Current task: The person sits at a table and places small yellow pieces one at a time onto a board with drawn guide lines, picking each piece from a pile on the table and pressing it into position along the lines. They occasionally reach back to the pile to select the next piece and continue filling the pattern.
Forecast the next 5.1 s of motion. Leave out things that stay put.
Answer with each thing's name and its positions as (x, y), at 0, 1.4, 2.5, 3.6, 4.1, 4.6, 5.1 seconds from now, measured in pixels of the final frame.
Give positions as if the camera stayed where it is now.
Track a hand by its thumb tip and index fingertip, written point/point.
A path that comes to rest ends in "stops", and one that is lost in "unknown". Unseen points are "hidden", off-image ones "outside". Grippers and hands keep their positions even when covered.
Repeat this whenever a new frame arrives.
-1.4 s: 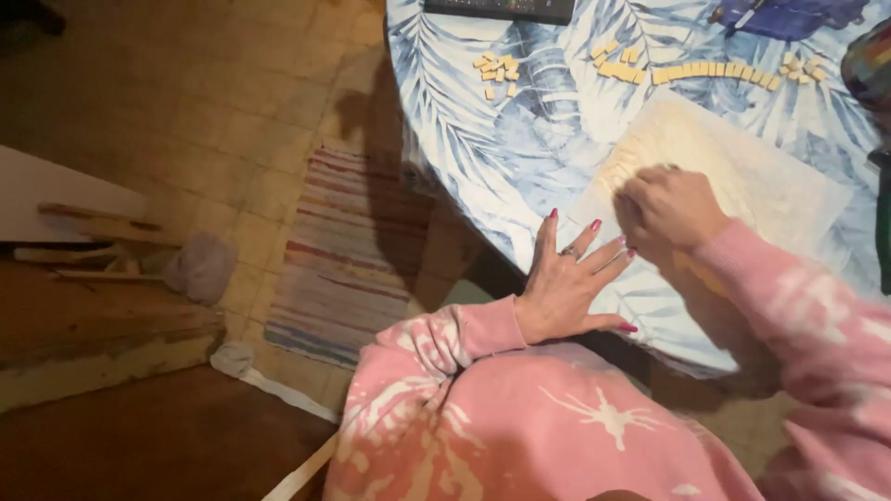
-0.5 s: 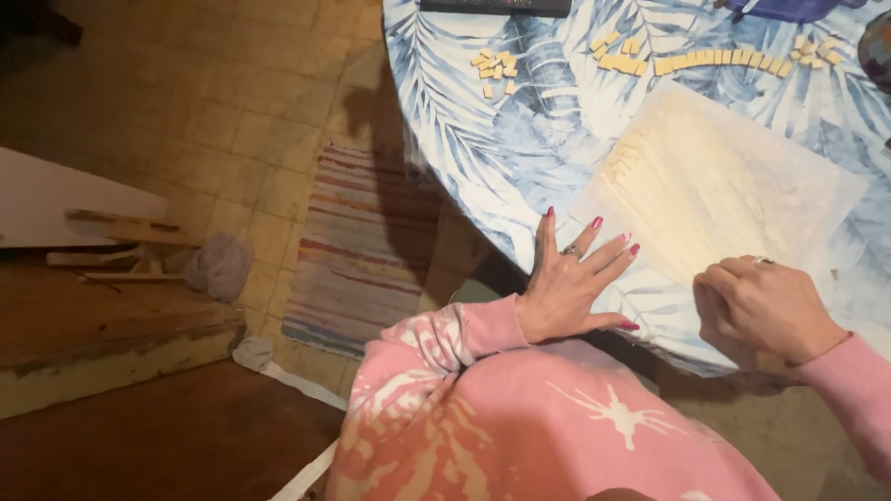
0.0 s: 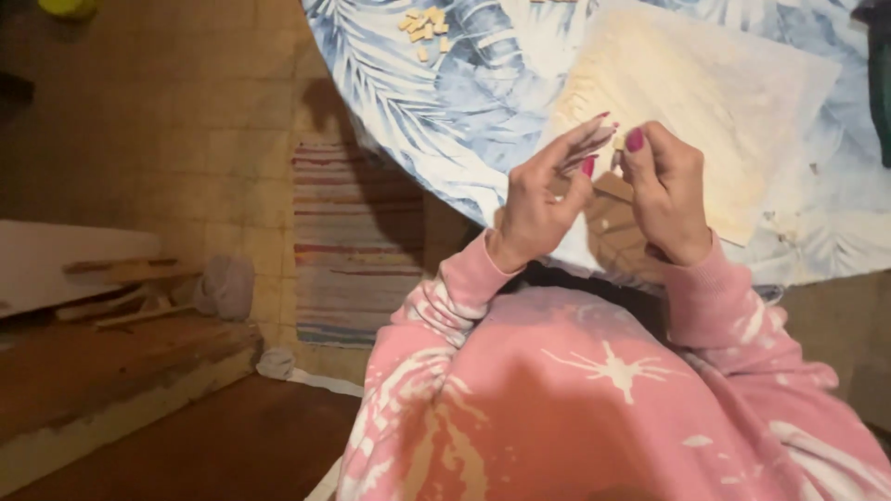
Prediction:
small yellow rectangular piece: (620, 143) hidden hidden (609, 155) (623, 152) (622, 167) (625, 163)
left hand: (585, 170)/(598, 113) (624, 249)/(616, 180) (613, 254)/(606, 185) (597, 173)/(614, 127) (612, 191)/(616, 135) (607, 181)/(615, 147) (604, 180)/(614, 149)
right hand: (633, 133)/(628, 162) (632, 147)/(646, 154) (686, 195)/(690, 199) (618, 145)/(614, 158) (629, 137)/(631, 154) (629, 152)/(633, 162) (644, 140)/(642, 163)

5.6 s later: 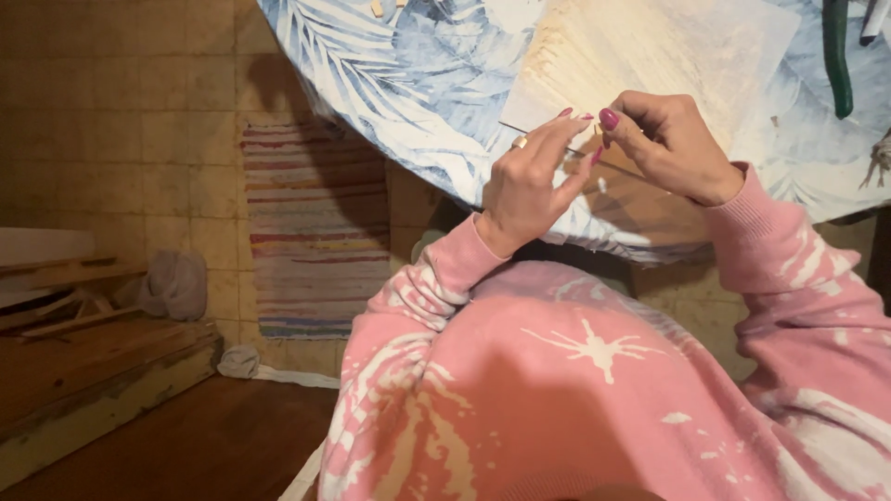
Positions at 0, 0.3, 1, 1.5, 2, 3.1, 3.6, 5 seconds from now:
left hand: (586, 157)/(582, 120) (597, 204)/(590, 142) (596, 218)/(579, 145) (595, 220)/(580, 148) (594, 215)/(580, 139) (594, 227)/(575, 142) (592, 231)/(575, 149) (579, 142)/(589, 105)
right hand: (604, 120)/(608, 141) (631, 132)/(641, 130) (602, 106)/(601, 104) (556, 76)/(564, 71) (594, 119)/(606, 122) (637, 153)/(640, 149) (590, 104)/(592, 97) (598, 113)/(601, 123)

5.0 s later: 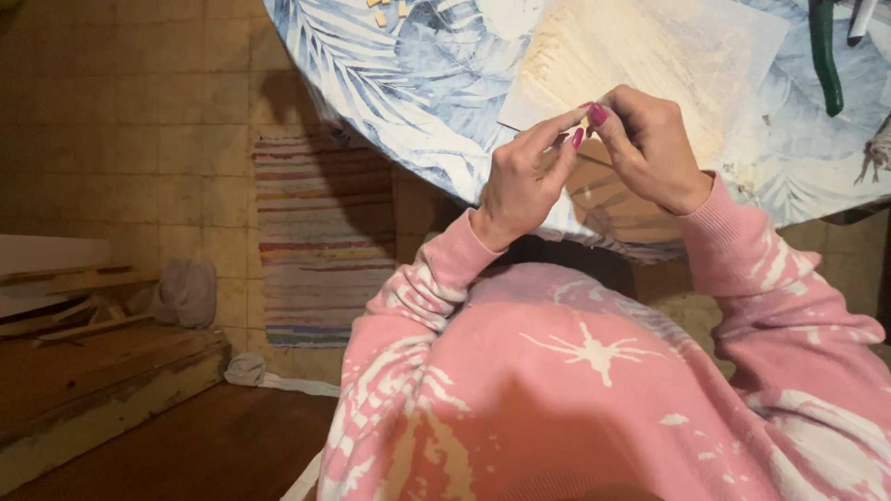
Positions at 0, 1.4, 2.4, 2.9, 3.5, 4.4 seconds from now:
small yellow rectangular piece: (585, 124) hidden hidden hidden hidden (610, 163)
left hand: (574, 139)/(583, 103) (602, 232)/(594, 154) (601, 244)/(594, 148) (603, 244)/(595, 149) (607, 247)/(594, 151) (595, 179)/(615, 138)
right hand: (592, 112)/(596, 122) (595, 120)/(599, 118) (622, 114)/(619, 106) (553, 68)/(565, 66) (563, 86)/(573, 76) (617, 163)/(616, 167)

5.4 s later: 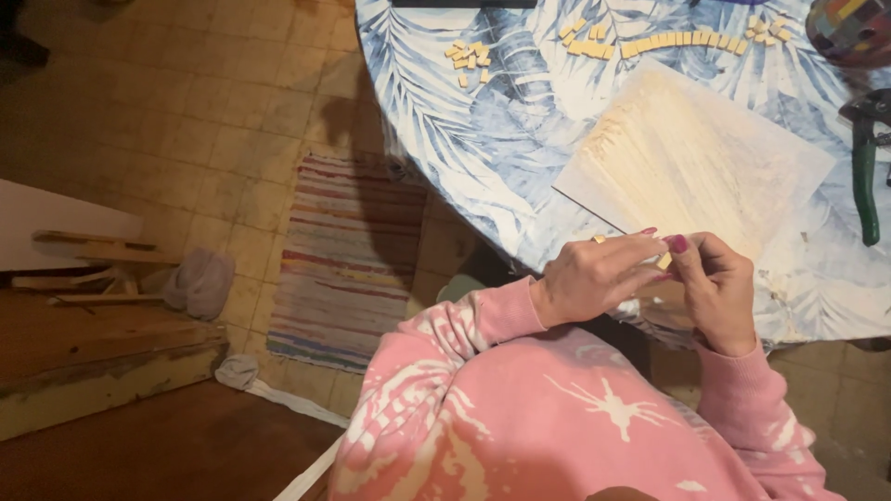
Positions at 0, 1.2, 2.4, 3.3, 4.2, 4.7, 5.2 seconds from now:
small yellow rectangular piece: (664, 260) (662, 240) hidden hidden hidden (642, 239) (635, 245)
left hand: (652, 271)/(660, 245) (654, 248)/(661, 216) (651, 312)/(655, 239) (646, 317)/(650, 240) (644, 320)/(649, 234) (638, 259)/(653, 215) (637, 255)/(646, 229)
right hand: (678, 243)/(667, 251) (679, 230)/(672, 251) (697, 257)/(707, 260) (632, 186)/(636, 182) (701, 266)/(700, 253) (651, 235)/(644, 242) (646, 248)/(631, 249)

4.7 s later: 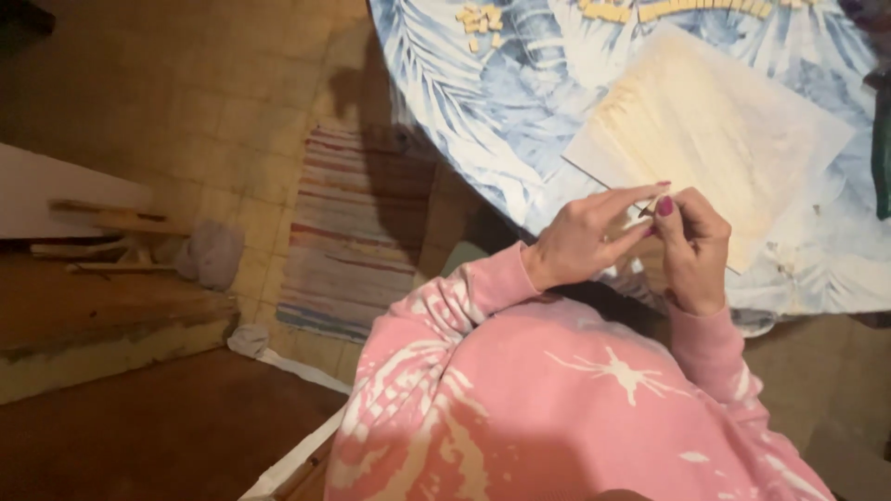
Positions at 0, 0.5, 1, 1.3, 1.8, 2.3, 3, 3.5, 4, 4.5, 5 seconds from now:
small yellow rectangular piece: (650, 207) (642, 214) (628, 189) (619, 173) (603, 146) (578, 118) (576, 122) (625, 144) (621, 152) (617, 159) (619, 165)
left hand: (645, 229)/(663, 181) (645, 224)/(655, 196) (644, 233)/(668, 207) (641, 227)/(651, 204) (595, 154)/(601, 136) (576, 135)/(584, 112) (576, 139)/(580, 117) (602, 148)/(617, 139) (609, 162)/(618, 148) (591, 173)/(608, 159) (562, 176)/(610, 160)
right hand: (660, 203)/(652, 211) (655, 217)/(639, 218) (652, 223)/(652, 220) (658, 214)/(651, 225) (651, 212)/(621, 212) (637, 219)/(613, 228) (622, 226)/(609, 234) (653, 152)/(657, 141) (644, 136)/(625, 150) (669, 140)/(622, 150) (673, 148)/(628, 153)

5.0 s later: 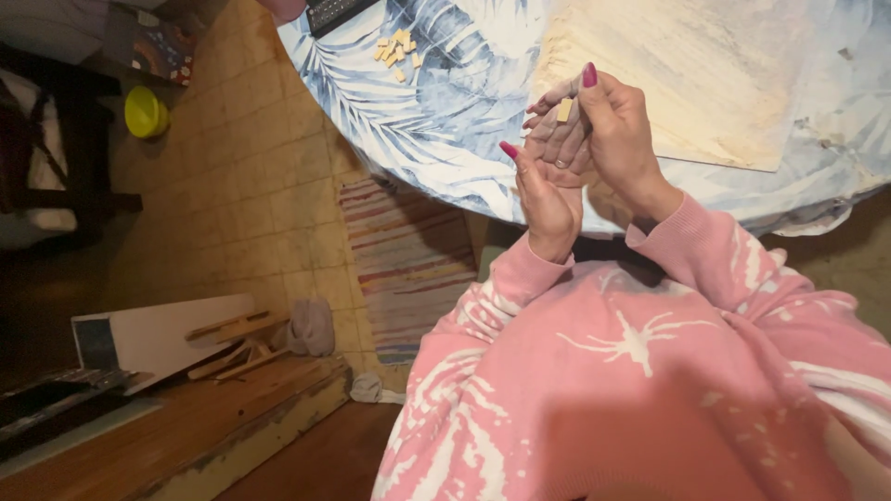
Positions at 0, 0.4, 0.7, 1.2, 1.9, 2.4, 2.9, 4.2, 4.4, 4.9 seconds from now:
small yellow rectangular piece: (564, 109) (573, 115) (582, 121) (598, 132) hidden hidden hidden (632, 133) (617, 145) (621, 149)
left hand: (513, 146)/(556, 107) (562, 140)/(554, 104) (577, 130)/(566, 116) (587, 146)/(583, 130) (606, 167)/(596, 136) (632, 198)/(599, 143) (629, 205)/(597, 135) (601, 167)/(591, 121) (605, 169)/(608, 129) (612, 168)/(615, 135)
right hand: (588, 76)/(552, 99) (564, 106)/(561, 91) (588, 109)/(593, 111) (611, 122)/(620, 123) (626, 115)/(641, 128) (615, 95)/(640, 110) (561, 89)/(572, 85) (630, 127)/(655, 146) (622, 131)/(637, 150) (632, 134)/(627, 154)

